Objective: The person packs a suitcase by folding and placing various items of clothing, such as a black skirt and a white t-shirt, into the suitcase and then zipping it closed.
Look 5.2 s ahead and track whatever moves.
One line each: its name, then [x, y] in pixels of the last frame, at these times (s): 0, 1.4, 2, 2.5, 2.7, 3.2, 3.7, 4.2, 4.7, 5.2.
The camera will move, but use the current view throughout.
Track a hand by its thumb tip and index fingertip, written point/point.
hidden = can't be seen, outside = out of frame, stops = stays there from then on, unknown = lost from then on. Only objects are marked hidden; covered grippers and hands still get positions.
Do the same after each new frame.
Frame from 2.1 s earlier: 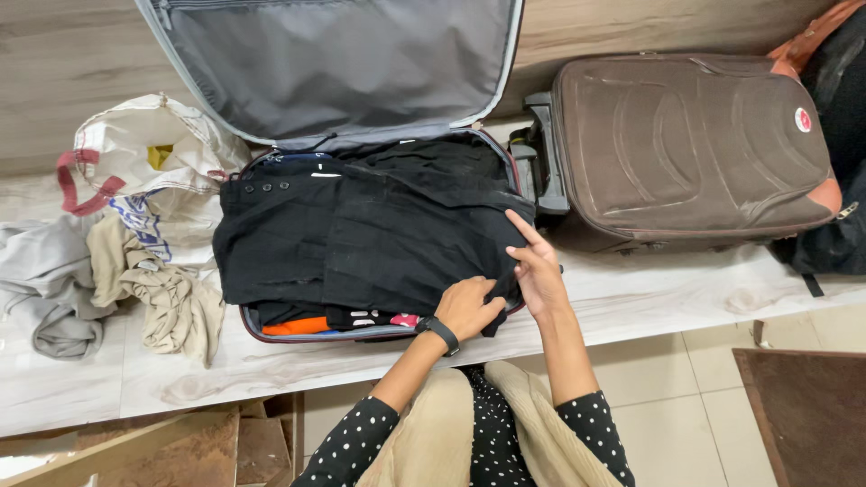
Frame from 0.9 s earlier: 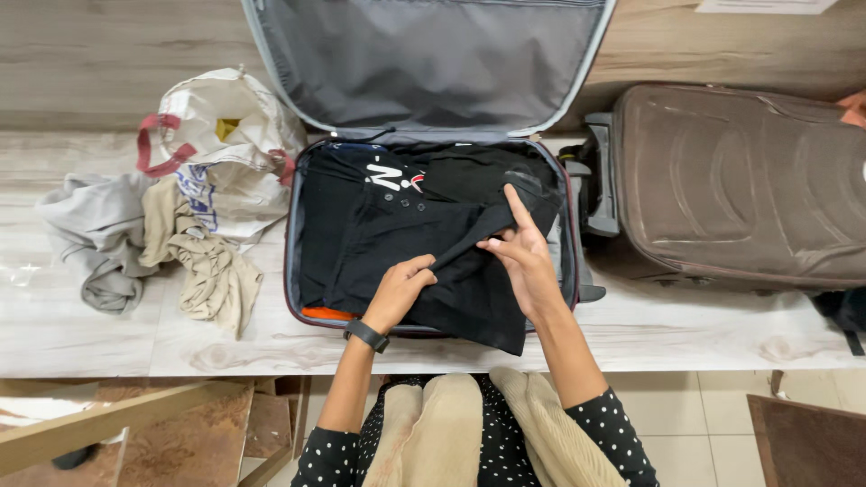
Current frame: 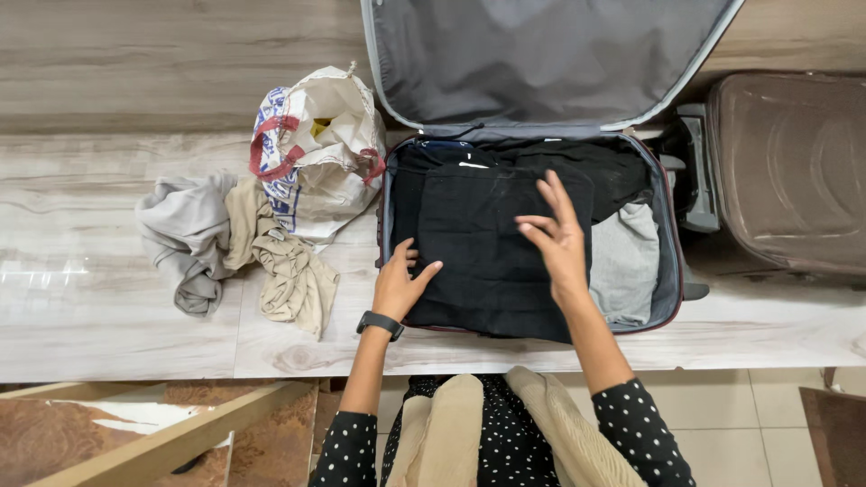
black skirt: [498, 252] [589, 259] [599, 256] [583, 246] [573, 248] stops
left hand: [439, 263]/[408, 238] [543, 261]/[520, 235] [547, 314]/[566, 229] [529, 307]/[551, 215] [524, 305]/[551, 218] [538, 300]/[554, 225] [465, 164]/[462, 147] [559, 217]/[552, 185] [566, 232]/[576, 202] [501, 231]/[502, 205]
right hand: [523, 232]/[552, 175] [649, 256]/[670, 233] [630, 310]/[625, 222] [633, 298]/[601, 214] [618, 263]/[591, 205] [618, 277]/[596, 213] [614, 264]/[596, 209] [610, 266]/[597, 209] [617, 276]/[624, 229] [524, 243]/[525, 228]

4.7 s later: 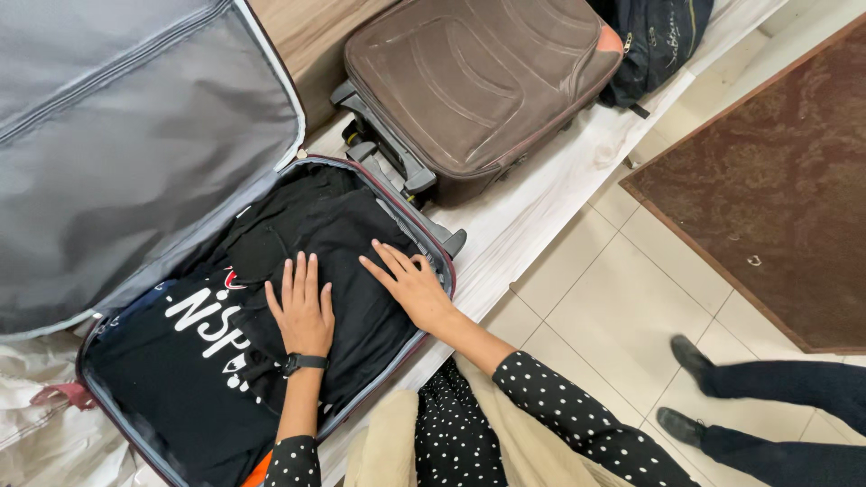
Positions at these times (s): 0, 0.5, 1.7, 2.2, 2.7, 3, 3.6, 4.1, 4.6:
cream t-shirt with blue text: outside outside outside outside outside outside [486, 354] [620, 354] [668, 330]
left hand: [328, 286]/[312, 257] [262, 346]/[239, 326] outside outside outside outside [491, 366]/[484, 355] [590, 339]/[590, 333] [616, 352]/[605, 335]
right hand: [399, 284]/[360, 254] [272, 356]/[265, 340] [168, 468]/[169, 463] outside/[108, 486] outside outside [552, 348]/[545, 330] [674, 324]/[659, 324] [702, 312]/[711, 304]

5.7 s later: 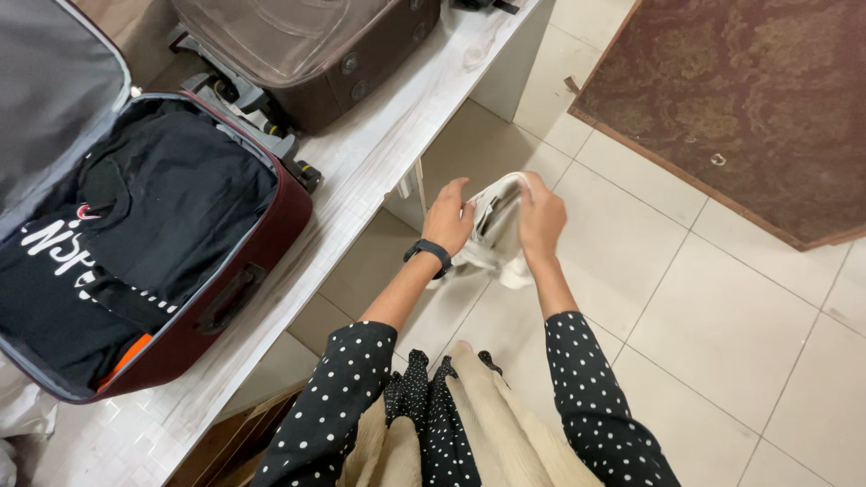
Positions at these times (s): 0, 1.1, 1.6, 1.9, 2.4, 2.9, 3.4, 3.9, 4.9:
cream t-shirt with blue text: [492, 233] [511, 269] [444, 269] [426, 275] [439, 217] [234, 78] [199, 188] [204, 186] [237, 189]
left hand: [472, 204]/[465, 180] [430, 267]/[432, 248] [360, 252]/[347, 239] [356, 267]/[349, 245] [370, 173]/[384, 168] outside [141, 209]/[109, 177] [190, 215]/[161, 193] [191, 214]/[165, 194]
right hand: [526, 183]/[526, 174] [602, 212]/[586, 209] [520, 250]/[522, 236] [525, 274]/[521, 260] [522, 185]/[518, 154] [208, 197]/[189, 160] [144, 263]/[133, 218] [251, 201]/[255, 175] [382, 195]/[367, 206]

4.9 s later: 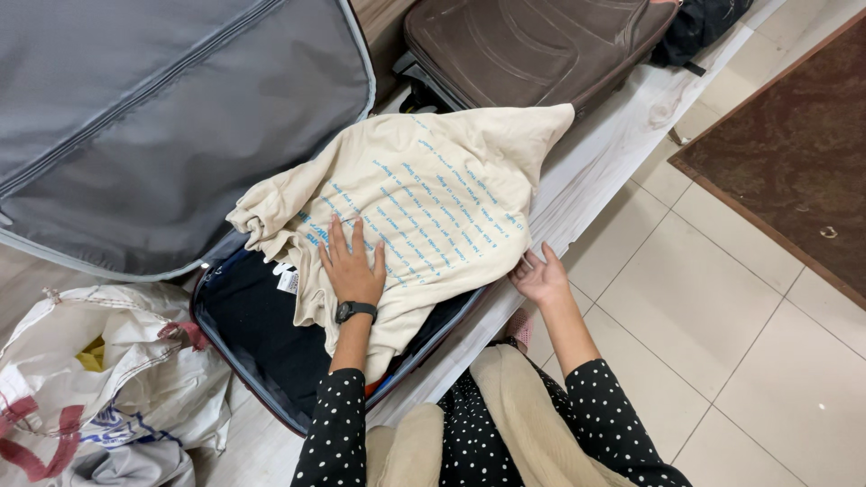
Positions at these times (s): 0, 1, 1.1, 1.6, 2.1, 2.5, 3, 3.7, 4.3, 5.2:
cream t-shirt with blue text: [406, 216] [412, 215] [415, 210] [426, 206] [414, 201] [293, 79] [387, 229] [395, 220] [390, 219] [374, 223]
left hand: [380, 244]/[358, 220] [381, 260]/[360, 235] [369, 270]/[348, 251] [362, 310]/[311, 337] [293, 302]/[304, 282] [13, 245]/[25, 200] [264, 379]/[243, 385] [438, 294]/[435, 241] [403, 272]/[406, 259] [377, 251]/[387, 274]
right hand: [544, 241]/[517, 247] [576, 188]/[565, 182] [574, 176]/[557, 178] [558, 131]/[527, 156] [518, 64]/[490, 73] outside [533, 141]/[528, 119] [550, 123]/[548, 93] [557, 151]/[562, 124] [464, 88]/[474, 64]

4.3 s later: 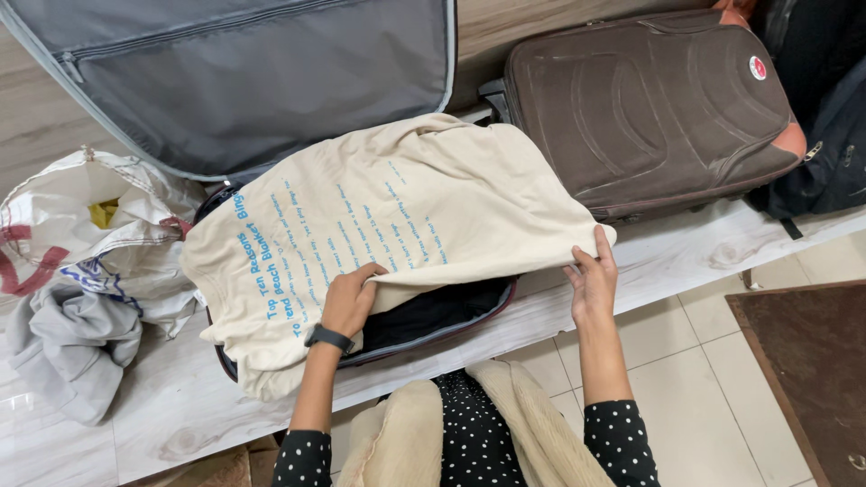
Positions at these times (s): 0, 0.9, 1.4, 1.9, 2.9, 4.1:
cream t-shirt with blue text: [390, 230] [379, 224] [383, 223] [380, 222] [348, 228] [358, 223]
left hand: [370, 283]/[382, 273] [369, 249]/[368, 274] [363, 256]/[356, 283] [359, 257]/[348, 285] [240, 382]/[231, 393] [172, 339]/[180, 346]
right hand: [574, 251]/[596, 227] [522, 147]/[543, 131] [545, 132]/[557, 133] [519, 185]/[518, 174] [309, 329]/[296, 325] [302, 253]/[319, 257]

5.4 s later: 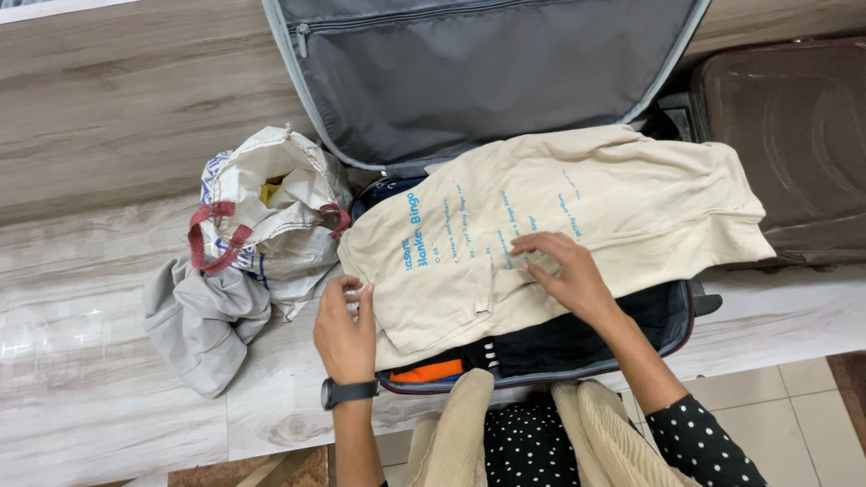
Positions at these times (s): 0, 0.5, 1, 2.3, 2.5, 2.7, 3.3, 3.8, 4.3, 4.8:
cream t-shirt with blue text: [534, 237] [530, 238] [532, 228] [527, 239] [522, 245] [512, 250] [524, 242] [517, 246] [523, 246] [526, 244]
left hand: [372, 287]/[358, 285] [466, 259]/[453, 225] [467, 182]/[460, 166] [487, 253]/[498, 238] [492, 259]/[504, 239] [520, 267]/[505, 251] [497, 262]/[506, 248] [516, 259]/[502, 246] [479, 193]/[481, 171] [435, 220]/[430, 218]
right hand: [525, 271]/[515, 253] [584, 221]/[602, 190] [666, 138]/[659, 132] [741, 174]/[744, 161] [732, 234]/[728, 214] [740, 211]/[739, 197] [725, 132]/[763, 114] [707, 201]/[641, 198] [536, 273]/[545, 248] [531, 276]/[538, 249]

